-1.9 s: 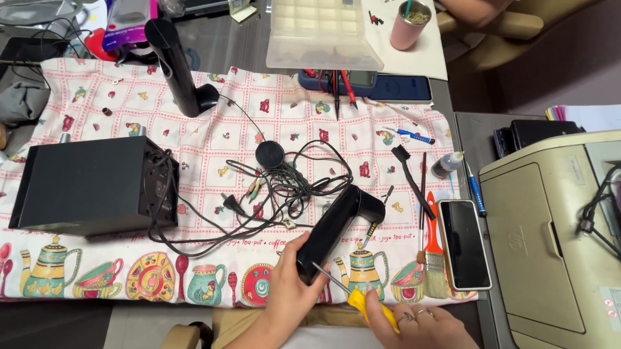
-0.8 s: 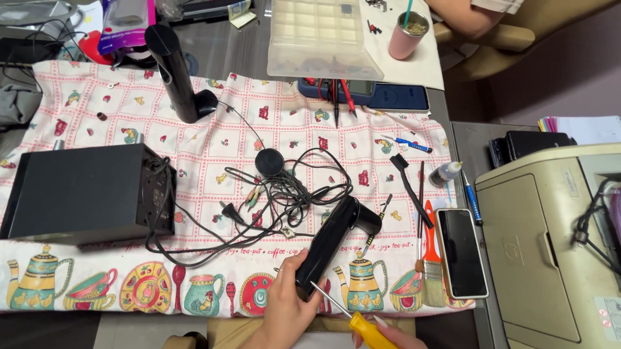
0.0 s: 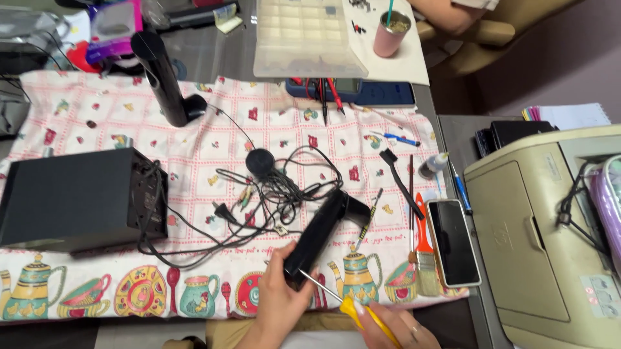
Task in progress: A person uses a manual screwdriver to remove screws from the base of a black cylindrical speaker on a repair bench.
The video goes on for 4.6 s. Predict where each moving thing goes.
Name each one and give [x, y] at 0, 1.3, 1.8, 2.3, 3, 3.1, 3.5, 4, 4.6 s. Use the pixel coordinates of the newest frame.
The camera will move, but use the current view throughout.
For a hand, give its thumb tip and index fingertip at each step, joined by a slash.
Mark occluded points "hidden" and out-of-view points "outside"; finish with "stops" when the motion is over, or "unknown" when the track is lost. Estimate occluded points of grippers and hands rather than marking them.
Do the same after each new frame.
yellow-handled screwdriver: [352, 309] [351, 310] [353, 304] [352, 314] [344, 296] [344, 294] [347, 289] [341, 316] [342, 304]
right hand: [361, 320]/[363, 310] [359, 323]/[354, 303] [362, 317]/[355, 304] [372, 313]/[350, 314] [341, 308]/[349, 296] [344, 304]/[348, 287] [347, 301]/[344, 294] [343, 310]/[326, 329] [338, 314]/[347, 297]

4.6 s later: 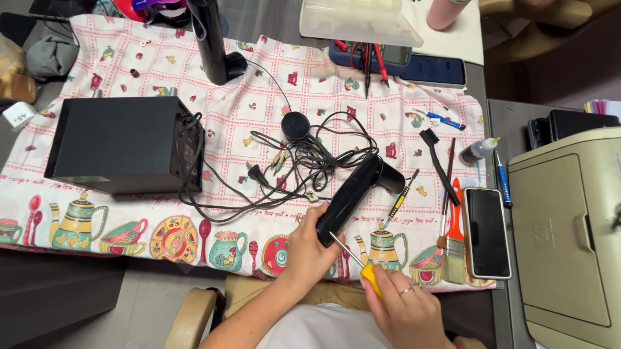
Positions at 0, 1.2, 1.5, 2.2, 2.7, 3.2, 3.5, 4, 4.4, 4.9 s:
black cylindrical speaker: [351, 197] [345, 183] [345, 187] [342, 196] [346, 199] [350, 201] [352, 203] [354, 204] [350, 202] [352, 206]
yellow-handled screwdriver: [369, 272] [376, 285] [370, 266] [352, 247] [363, 251] [371, 270] [363, 284] [362, 291] [361, 287] [371, 280]
left hand: [339, 235]/[325, 209] [334, 222]/[312, 195] [333, 225]/[313, 197] [335, 230]/[313, 205] [335, 236]/[317, 204] [338, 238]/[321, 209] [328, 245]/[324, 211] [323, 251]/[329, 218] [333, 241]/[322, 216] [335, 246]/[323, 219]
right hand: [363, 282]/[375, 266] [383, 283]/[364, 294] [372, 281]/[374, 260] [362, 263]/[360, 248] [375, 267]/[372, 251] [377, 276]/[377, 277] [373, 282]/[365, 294] [375, 289]/[354, 292] [369, 289]/[351, 283] [374, 293]/[375, 276]

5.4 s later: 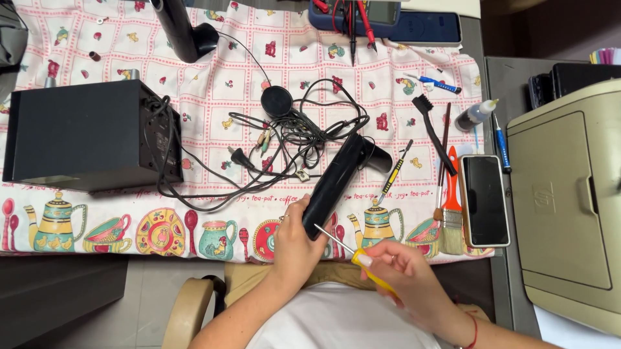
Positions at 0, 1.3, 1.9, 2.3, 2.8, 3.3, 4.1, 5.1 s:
yellow-handled screwdriver: [360, 258] [360, 256] [349, 261] [351, 262] [367, 253] [351, 243] [354, 254] [352, 267]
left hand: [328, 225]/[307, 202] [329, 222]/[306, 198] [321, 218]/[305, 196] [320, 215]/[299, 190] [322, 218]/[296, 197] [323, 227]/[302, 200] [328, 227]/[304, 201] [317, 219]/[298, 192]
right hand: [364, 261]/[367, 267] [360, 269]/[364, 243] [359, 260]/[332, 267] [359, 257]/[327, 277] [362, 270]/[365, 258] [380, 266]/[360, 244] [365, 276]/[358, 243] [365, 262]/[328, 269]

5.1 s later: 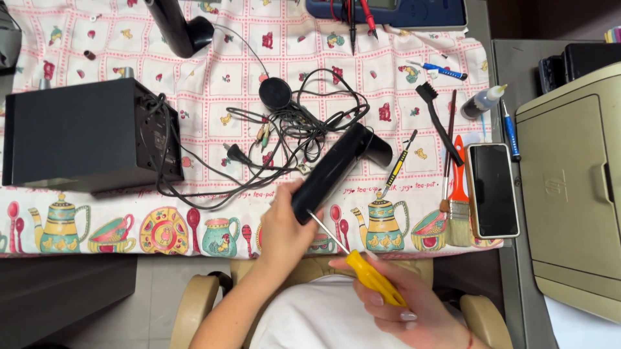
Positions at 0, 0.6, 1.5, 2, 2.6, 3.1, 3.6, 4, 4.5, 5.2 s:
black cylindrical speaker: [334, 171] [343, 172] [337, 162] [318, 169] [298, 172] [302, 168] [307, 171] [309, 167] [335, 169] [326, 140]
yellow-handled screwdriver: [356, 261] [375, 254] [402, 262] [429, 265] [414, 251] [395, 242] [383, 240] [384, 234] [391, 246] [382, 220]
left hand: [319, 212]/[299, 185] [305, 194]/[301, 196] [311, 212]/[299, 192] [328, 234]/[341, 187] [343, 221]/[328, 164] [351, 211]/[344, 178] [348, 206]/[341, 181] [349, 206]/[344, 180] [356, 208]/[347, 196] [345, 181]/[348, 162]
right hand: [369, 256]/[331, 264] [380, 267]/[378, 253] [413, 283]/[406, 255] [435, 287]/[437, 257] [425, 277]/[424, 254] [404, 263]/[400, 241] [386, 260]/[382, 240] [393, 243]/[386, 237] [396, 243]/[397, 243] [383, 232]/[393, 216]

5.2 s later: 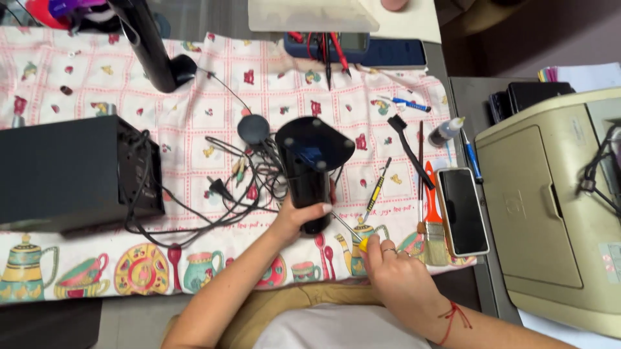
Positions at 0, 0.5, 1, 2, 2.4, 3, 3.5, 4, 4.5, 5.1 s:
black cylindrical speaker: [310, 170] [325, 179] [323, 179] [297, 172] [289, 183] [294, 192] [301, 206] [304, 211] [305, 211] [303, 220]
yellow-handled screwdriver: [365, 244] [360, 254] [366, 257] [380, 263] [381, 187] [369, 178] [380, 207] [368, 220] stops
left hand: [330, 209]/[331, 190] [329, 222]/[324, 209] [330, 222]/[324, 211] [323, 214]/[330, 190] [290, 187]/[317, 171] [291, 196]/[314, 167] [301, 186]/[324, 182] [315, 198]/[323, 191] [318, 202]/[324, 193] [312, 195]/[325, 206]
right hand: [366, 256]/[376, 240] [362, 254]/[357, 271] [390, 239]/[370, 251] [387, 258]/[387, 265] [383, 203]/[387, 187] [372, 191]/[375, 175] [393, 221]/[385, 203] [386, 236]/[373, 216] stops

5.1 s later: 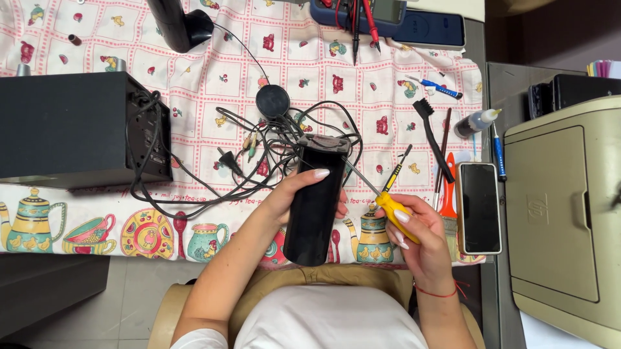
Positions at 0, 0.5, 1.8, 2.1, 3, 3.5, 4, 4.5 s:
black cylindrical speaker: [314, 199] [315, 197] [324, 194] [325, 195] [340, 186] [329, 181] [333, 190] [332, 189]
yellow-handled screwdriver: [384, 201] [383, 203] [394, 200] [392, 198] [406, 214] [392, 198] [402, 211] [396, 212]
left hand: [326, 173]/[339, 186] [326, 175]/[336, 182] [340, 186]/[339, 170] [342, 188]/[341, 169] [345, 199]/[336, 150] [340, 189]/[326, 159] [345, 207]/[327, 167] [340, 202]/[324, 169]
right hand: [401, 218]/[390, 198] [398, 218]/[388, 199] [408, 233]/[390, 213] [414, 230]/[390, 210] [428, 218]/[412, 201] [407, 221]/[413, 222] [425, 231]/[421, 215] [404, 237]/[428, 221]

